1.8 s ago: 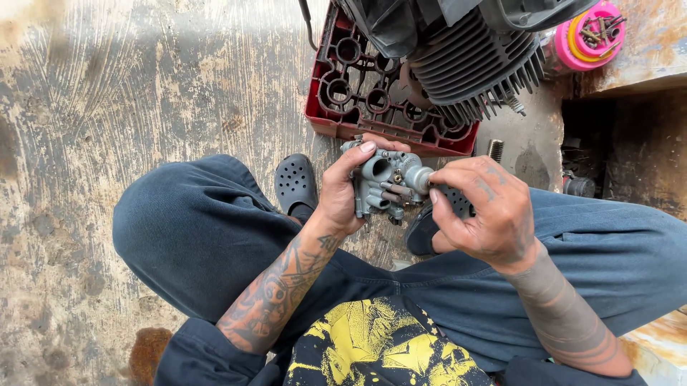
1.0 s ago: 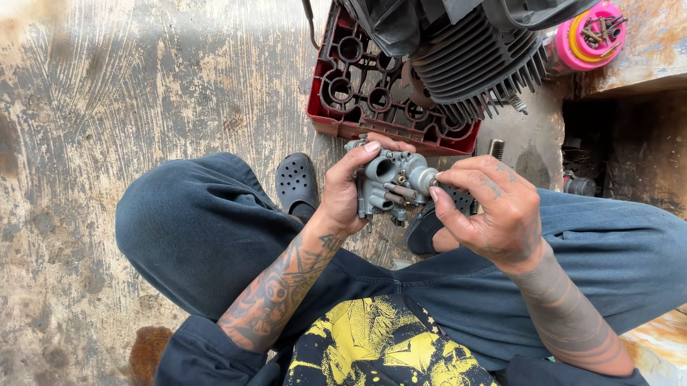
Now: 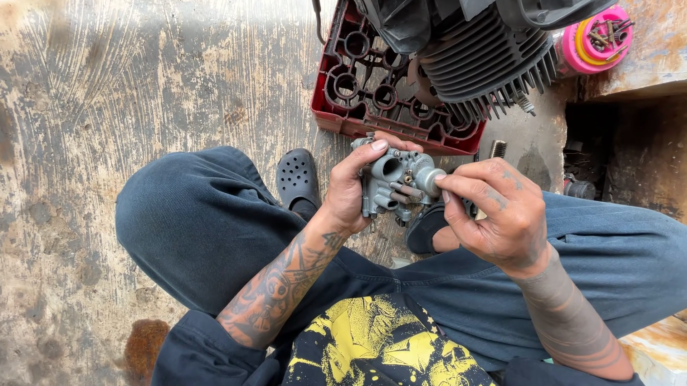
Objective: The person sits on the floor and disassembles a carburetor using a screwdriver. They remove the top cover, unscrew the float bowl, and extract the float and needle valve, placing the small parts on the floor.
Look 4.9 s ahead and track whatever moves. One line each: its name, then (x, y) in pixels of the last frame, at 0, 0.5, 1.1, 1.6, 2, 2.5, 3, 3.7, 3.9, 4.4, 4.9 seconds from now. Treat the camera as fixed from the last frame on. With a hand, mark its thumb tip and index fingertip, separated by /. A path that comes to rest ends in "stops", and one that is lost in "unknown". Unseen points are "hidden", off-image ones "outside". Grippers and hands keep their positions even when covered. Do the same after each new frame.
grey carburetor body: (392, 180) (391, 181) (390, 181) (390, 181) (390, 180) (389, 181) (389, 180) (390, 181) (390, 182) (380, 183) (292, 181)
small domed metal cap with screw: (434, 182) (434, 182) (432, 180) (433, 180) (433, 180) (434, 181) (434, 182) (434, 182) (433, 182) (463, 171) (386, 177)
round mesh filter disc: hidden hidden hidden hidden hidden hidden hidden hidden hidden (426, 184) (328, 174)
grey float chamber cover with white float: (422, 172) (422, 172) (421, 171) (421, 171) (421, 170) (421, 171) (421, 170) (421, 171) (421, 172) (415, 177) (318, 171)
left hand: (378, 142)/(402, 142) (378, 143)/(400, 143) (377, 144)/(400, 142) (376, 143)/(399, 142) (377, 143)/(399, 142) (377, 143)/(399, 142) (375, 143)/(399, 143) (377, 144)/(401, 144) (378, 145)/(402, 145) (364, 147)/(394, 149) (264, 153)/(292, 149)
right hand: (446, 183)/(441, 177) (447, 183)/(443, 174) (437, 183)/(444, 171) (438, 182)/(445, 171) (440, 183)/(444, 172) (440, 181)/(445, 174) (438, 181)/(448, 178) (433, 188)/(443, 167) (425, 191)/(438, 168) (458, 187)/(479, 157) (384, 183)/(390, 173)

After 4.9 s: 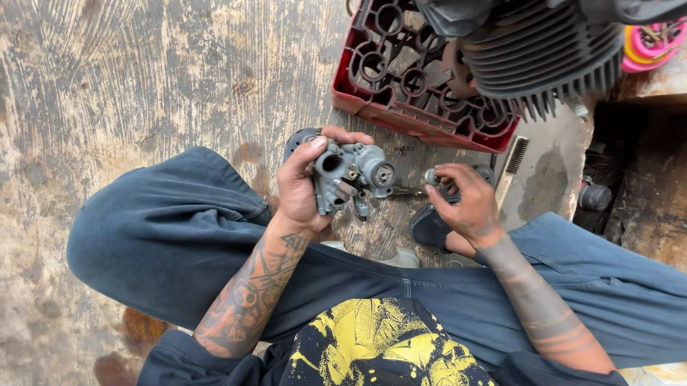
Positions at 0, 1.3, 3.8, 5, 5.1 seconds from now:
grey carburetor body: (343, 177) (326, 161) (336, 170) (344, 168) (343, 169)
small domed metal cap with screw: (433, 177) (389, 139) (409, 140) stops
round mesh filter disc: (383, 174) (366, 157) (381, 159) (388, 153) (387, 154)
grey float chamber cover with white float: (374, 169) (358, 151) (374, 154) (383, 152) (382, 153)
left hand: (318, 142)/(346, 140) (300, 128)/(327, 127) (303, 131)/(339, 125) (309, 125)/(346, 122) (310, 127)/(346, 124)
right hand: (429, 182)/(437, 173) (390, 141)/(393, 137) (426, 149)/(429, 153) (417, 162)/(418, 156) (404, 161)/(411, 155)

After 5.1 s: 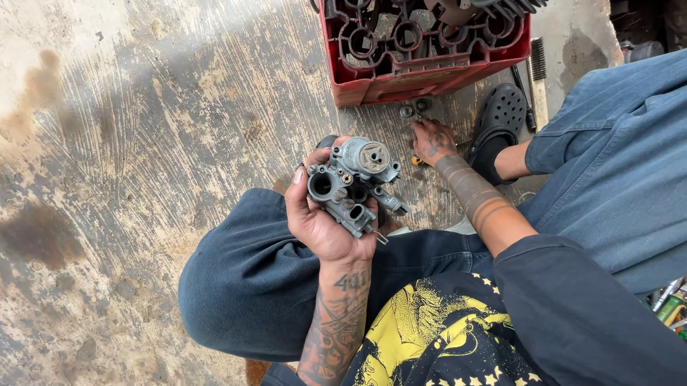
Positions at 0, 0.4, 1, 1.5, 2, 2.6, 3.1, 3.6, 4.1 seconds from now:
grey carburetor body: (343, 191) (350, 196) (346, 197) (319, 202) (300, 231) (314, 220) (324, 218) stops
grey and yellow screwdriver: (420, 160) (423, 165) (447, 190) (396, 174) (364, 278) (411, 301) (419, 302) (417, 293) (421, 291)
round mesh filter disc: (374, 158) (382, 164) (378, 164) (340, 168) (336, 196) (360, 185) (371, 183) stops
grey float chamber cover with white float: (368, 159) (375, 163) (369, 163) (332, 169) (318, 196) (337, 185) (349, 182) stops
left hand: (296, 174)/(324, 153) (301, 175)/(329, 154) (298, 179)/(326, 158) (273, 196)/(292, 172) (269, 232)/(274, 202) (284, 225)/(290, 190) (292, 220)/(303, 185) (296, 218)/(304, 184) (299, 220)/(307, 183)
right hand: (411, 135)/(415, 126) (430, 145)/(456, 135) (436, 187)/(439, 183) (410, 164)/(389, 166) (417, 193)/(364, 163) (437, 233)/(387, 188) (443, 243)/(387, 194) (442, 239)/(386, 191) (442, 236)/(386, 190)

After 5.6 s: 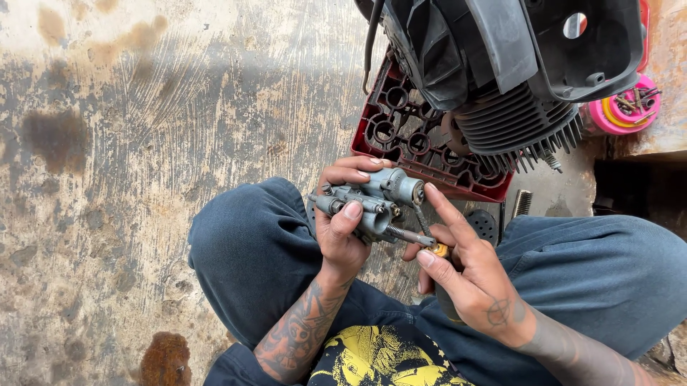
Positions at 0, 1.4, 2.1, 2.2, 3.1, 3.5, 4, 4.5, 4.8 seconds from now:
grey carburetor body: (367, 208) (365, 205) (365, 206) (368, 207) (346, 196) (302, 200) (305, 201) (319, 207) (339, 213)
grey and yellow screwdriver: (439, 258) (431, 241) (436, 248) (439, 247) (470, 217) hidden hidden hidden hidden
round mesh filter disc: (419, 193) (419, 187) (414, 191) (416, 193) (439, 176) (447, 220) (435, 194) hidden hidden
grey float chamber cover with white float: (400, 187) (391, 185) (400, 185) (405, 185) (387, 176) (329, 174) (332, 173) (344, 180) (357, 190)
left hand: (357, 211)/(365, 182) (353, 202)/(362, 175) (348, 207)/(359, 177) (349, 206)/(360, 178) (322, 194)/(340, 169) (272, 191)/(291, 177) (275, 190)/(296, 179) (292, 189)/(311, 177) (311, 196)/(331, 183)
right hand: (425, 259)/(429, 187) (418, 242)/(421, 192) (423, 255)/(426, 192) (424, 252)/(428, 193) (457, 223)/(452, 183) (451, 241)/(446, 220) (441, 219)/(436, 199) (422, 254)/(411, 236) (395, 248)/(390, 231)

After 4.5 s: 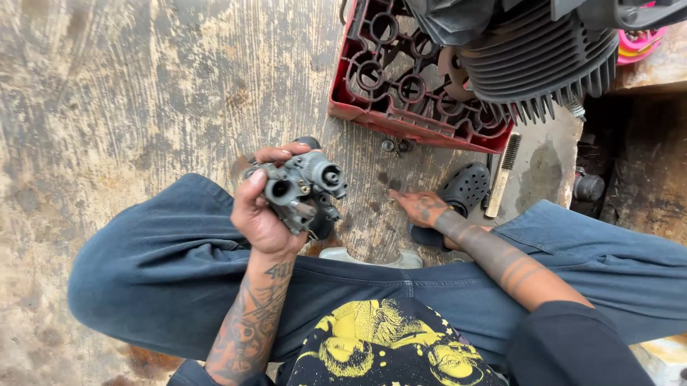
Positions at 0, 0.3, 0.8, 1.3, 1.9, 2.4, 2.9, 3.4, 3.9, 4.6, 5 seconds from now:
grey carburetor body: (295, 194) (319, 202) (316, 208) (312, 201) (308, 214) (306, 198) (308, 195) (312, 196) (318, 226) (363, 319) (438, 369)
grey float chamber cover with white float: (324, 174) (342, 195) (329, 217) (369, 226) (379, 167) (397, 163) (399, 164) (401, 166) (401, 166) hidden hidden
left hand: (259, 175)/(282, 157) (284, 184)/(307, 165) (286, 193)/(306, 174) (285, 189)/(311, 170) (262, 193)/(308, 175) (257, 189)/(297, 158) (262, 182)/(301, 156) (269, 185)/(305, 160) (272, 217)/(313, 185) (324, 305)/(375, 272) (394, 362)/(473, 327)
right hand: (405, 213)/(394, 195) (378, 207)/(372, 191) (364, 217)/(365, 167) (404, 217)/(409, 176) (387, 169)/(388, 153) (404, 166)/(407, 154) (407, 167)/(413, 157) (396, 202)/(407, 199) (388, 206)/(400, 198) outside unknown

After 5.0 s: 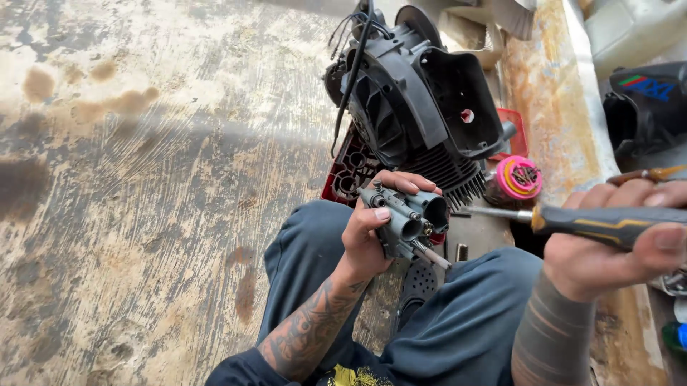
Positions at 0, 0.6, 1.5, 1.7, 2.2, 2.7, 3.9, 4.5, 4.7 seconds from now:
grey carburetor body: (401, 220) (437, 221) (401, 207) (396, 207) (396, 203) (392, 202) stops
grey and yellow screwdriver: (585, 222) (621, 245) (556, 216) (552, 216) (545, 214) (540, 217) (542, 227) (544, 232) (542, 242)
left hand: (382, 217)/(412, 193) (422, 221)/(447, 195) (399, 224)/(401, 186) (396, 223)/(395, 186) (398, 220)/(395, 181) (396, 219)/(397, 185) (390, 222)/(394, 187) (395, 229)/(394, 194) (388, 226)/(392, 191)
right hand: (681, 227)/(652, 210) outside/(676, 224) (633, 229)/(603, 199) (630, 227)/(598, 198) (610, 222)/(586, 199) (581, 211)/(579, 197) (600, 237)/(578, 209) (588, 238)/(583, 212) (578, 253)/(595, 224)

